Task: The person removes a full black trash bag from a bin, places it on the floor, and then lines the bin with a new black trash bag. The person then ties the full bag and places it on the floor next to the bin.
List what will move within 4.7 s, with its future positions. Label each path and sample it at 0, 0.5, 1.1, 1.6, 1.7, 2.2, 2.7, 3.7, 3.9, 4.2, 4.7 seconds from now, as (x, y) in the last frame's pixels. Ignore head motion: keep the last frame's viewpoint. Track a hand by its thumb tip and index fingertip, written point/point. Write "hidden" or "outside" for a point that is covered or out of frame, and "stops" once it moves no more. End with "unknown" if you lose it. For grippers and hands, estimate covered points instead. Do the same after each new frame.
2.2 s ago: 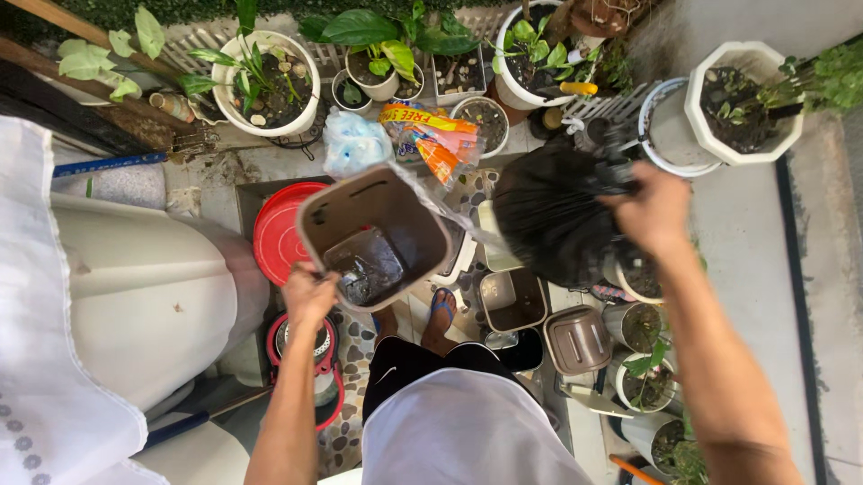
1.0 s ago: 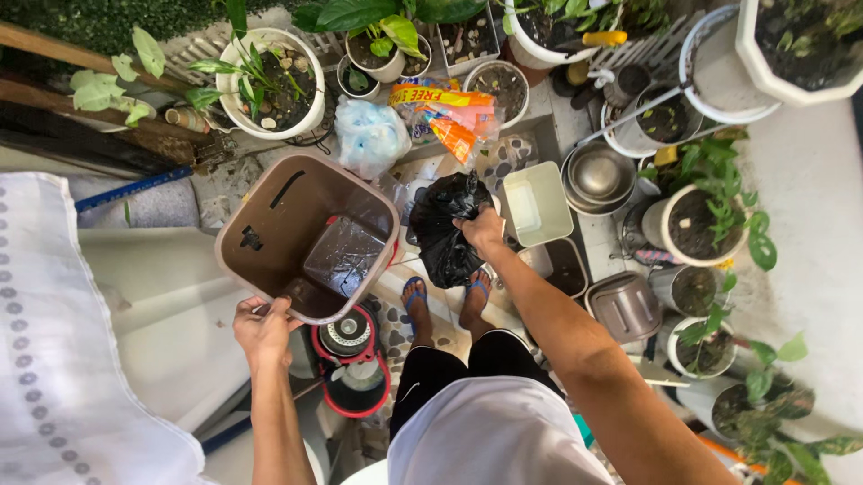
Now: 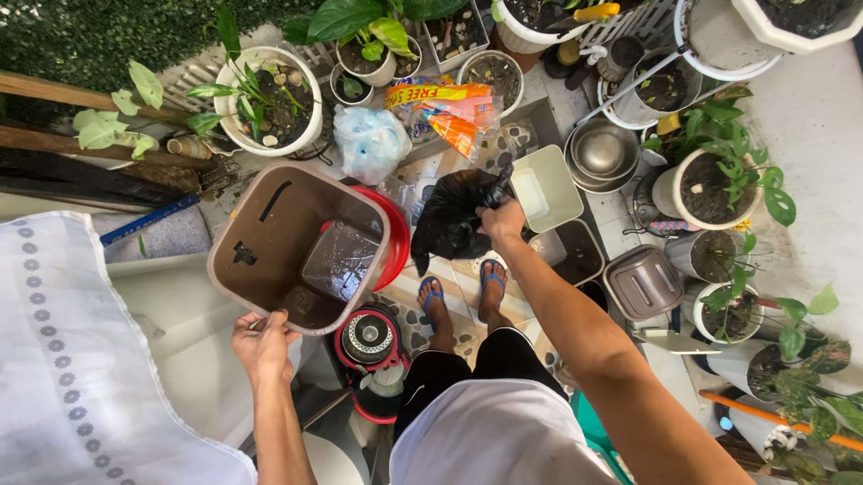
large brown trash bin: (299, 249) (299, 249) (299, 234) (325, 165) (354, 141) (575, 119) (665, 232) (593, 397) (587, 400) (590, 425) (572, 392)
full black trash bag: (458, 216) (456, 221) (456, 223) (463, 225) (467, 223) (456, 236) (476, 207) (519, 225) (523, 233) (519, 236) (502, 238)
left hand: (282, 310)/(265, 312) (284, 310)/(265, 313) (284, 295)/(263, 298) (301, 239)/(279, 239) (324, 217)/(300, 213) (517, 152)/(507, 137) (615, 227)/(603, 217) (593, 354)/(597, 340) (590, 364)/(596, 352) (598, 392)/(605, 380) (577, 364)/(586, 350)
right hand: (476, 206)/(485, 201) (464, 218)/(478, 214) (449, 228)/(478, 218) (458, 235)/(478, 227) (460, 236)/(477, 232) (455, 239)/(473, 235) (458, 232)/(477, 229) (496, 244)/(508, 237) (496, 254)/(506, 246) (492, 260)/(501, 250) (474, 268)/(480, 261)

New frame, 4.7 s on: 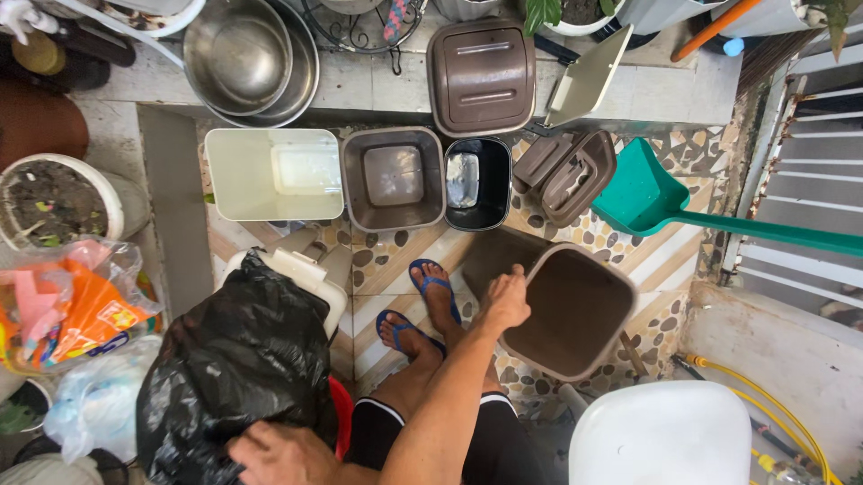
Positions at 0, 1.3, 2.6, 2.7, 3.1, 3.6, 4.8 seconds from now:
large brown trash bin: (560, 309) (513, 306) stops
full black trash bag: (240, 377) (144, 427) outside outside outside outside (208, 458)
clear plastic strip: hidden hidden hidden hidden (214, 360) (214, 360) (230, 380)
left hand: (522, 304)/(514, 274) outside/(212, 447) outside outside outside outside outside
right hand: (243, 476)/(242, 455) (214, 464)/(218, 434) outside outside outside (220, 410)/(222, 401) (224, 394)/(212, 381)

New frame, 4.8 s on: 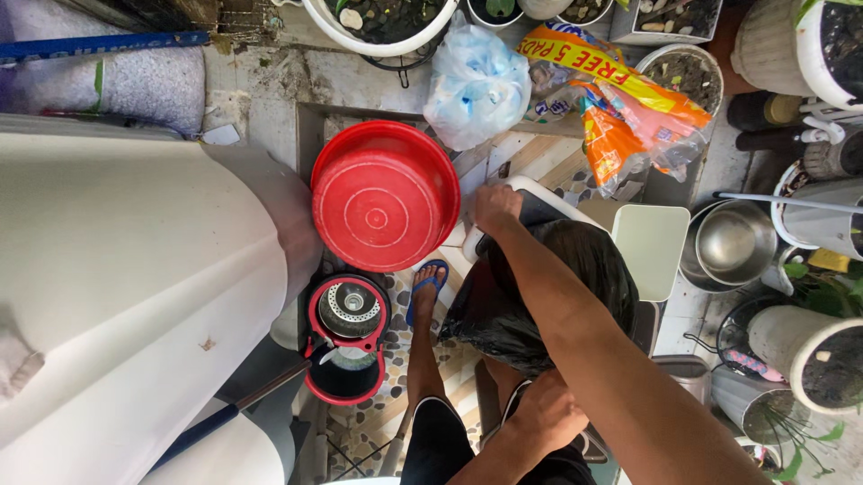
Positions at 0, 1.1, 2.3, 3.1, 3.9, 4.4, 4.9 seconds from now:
full black trash bag: (546, 296) (563, 307) (600, 274) (596, 273) (576, 282) (579, 272) (596, 252)
clear plastic strip: (472, 202) (530, 205) (719, 315) (547, 358) (723, 291) (692, 308) (631, 309)
left hand: (583, 397)/(582, 400) (589, 389)/(611, 362) (615, 295)/(590, 278) (596, 262)/(572, 248) (541, 270)/(529, 244) (525, 260)/(536, 239) (534, 240)/(562, 219)
right hand: (481, 214)/(486, 198) (558, 210)/(557, 205) (763, 365)/(781, 370) (554, 368)/(541, 366) (819, 353)/(828, 356) (838, 341)/(842, 342) (700, 373)/(697, 365)

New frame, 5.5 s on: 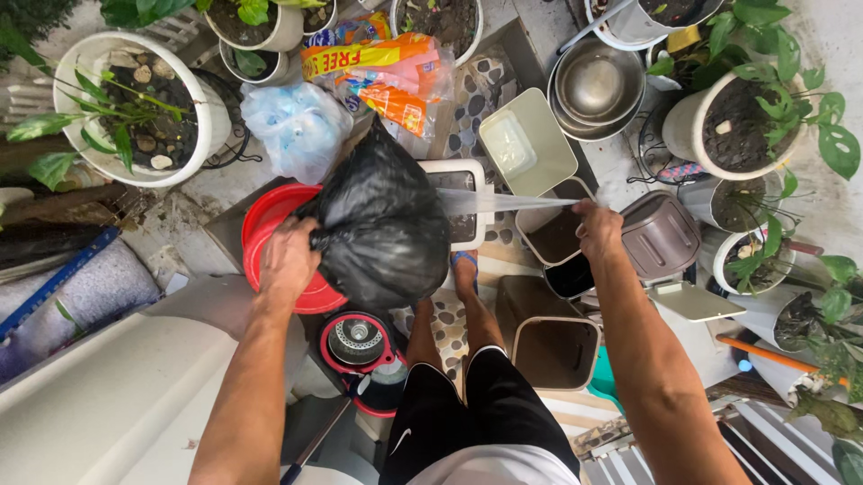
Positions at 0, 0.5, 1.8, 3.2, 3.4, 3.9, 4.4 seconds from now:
full black trash bag: (379, 222) (379, 210) (361, 203) (378, 211) (366, 211) (364, 215) (372, 212)
clear plastic strip: (510, 202) (510, 198) (442, 161) hidden hidden hidden hidden
left hand: (313, 253)/(315, 225) (310, 251)/(313, 222) (287, 249)/(287, 223) (356, 242)/(340, 213) (367, 248)/(354, 211) (341, 241)/(339, 235) (345, 240)/(342, 247)
right hand: (578, 206)/(582, 207) (572, 203)/(579, 212) (469, 155)/(473, 155) (510, 190)/(500, 176) (390, 261)/(392, 204) (394, 225)/(405, 217) (419, 216)/(432, 220)

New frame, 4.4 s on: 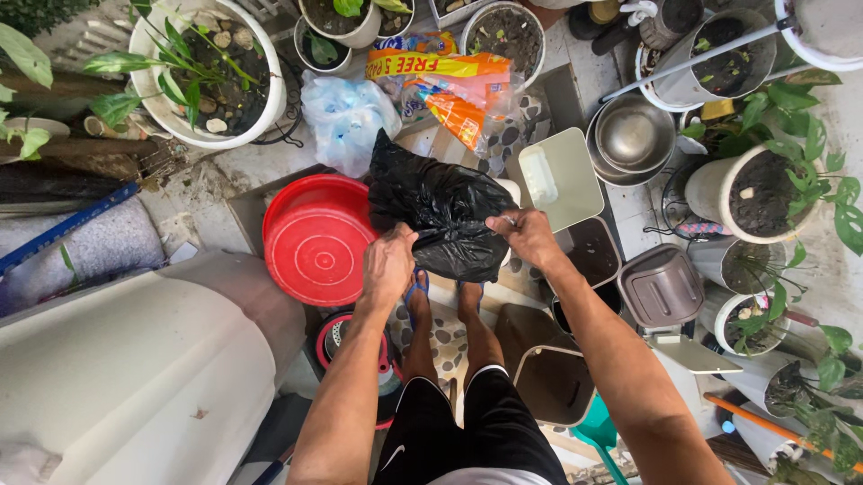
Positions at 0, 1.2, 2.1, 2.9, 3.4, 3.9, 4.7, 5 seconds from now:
full black trash bag: (442, 210) (422, 217) (387, 250) (359, 200) (387, 227) (437, 225) (458, 243) (464, 248)
clear plastic strip: hidden hidden (231, 276) (309, 262) stops
left hand: (413, 233)/(407, 240) (468, 264)/(460, 256) (452, 262)/(444, 235) (457, 262)/(449, 243) (447, 270)/(446, 259) (455, 268)/(450, 259) stops
right hand: (489, 222)/(496, 229) (447, 233)/(450, 210) outside (164, 184)/(192, 156) (365, 188)/(362, 177) (561, 291)/(560, 285) outside (666, 477)/(688, 458)

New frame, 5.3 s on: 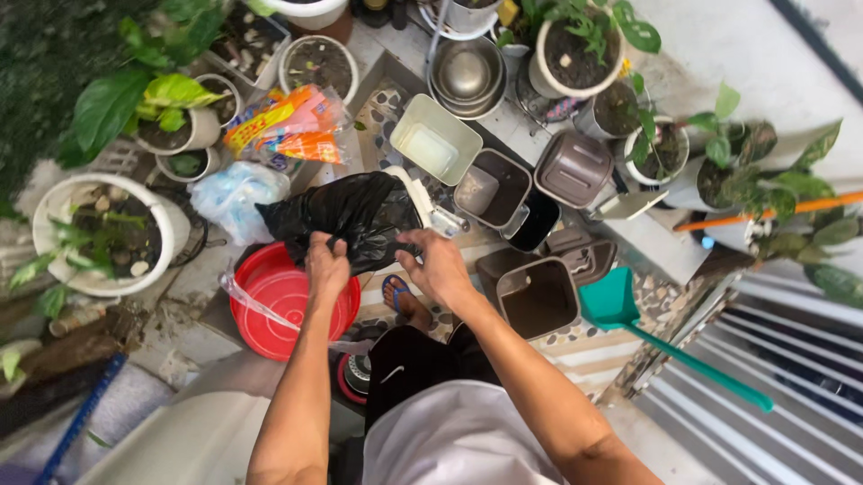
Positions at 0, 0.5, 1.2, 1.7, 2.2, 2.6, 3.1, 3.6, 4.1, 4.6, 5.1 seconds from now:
full black trash bag: (348, 220) (368, 211) (364, 226) (353, 238) (354, 238) (364, 233) (367, 226) (360, 222) (363, 217) stops
small brown bin: (492, 187) (492, 187) (492, 187) (503, 191) (502, 234) (512, 250) stops
cream rectangular bin: (436, 139) (436, 139) (436, 139) (436, 139) (436, 139) (436, 139) (436, 139) (436, 139) (464, 168) (501, 180) (502, 178)
left hand: (340, 243)/(330, 240) (338, 237)/(329, 235) (326, 255)/(318, 262) (309, 269)/(297, 273) (308, 268)/(295, 274) (318, 260)/(306, 266) (324, 253)/(313, 256) (320, 252)/(308, 256) (323, 244)/(314, 247) (325, 242)/(316, 245) (328, 242)/(320, 243)
right hand: (402, 257)/(404, 242) (489, 262)/(493, 258) (504, 226)/(503, 208) (503, 229)/(502, 225) (508, 264)/(509, 267) (520, 277)/(521, 278) (481, 193)/(489, 196) (470, 179)/(475, 182) (497, 195)/(499, 198) (533, 206)/(535, 210) (529, 208)/(534, 210)

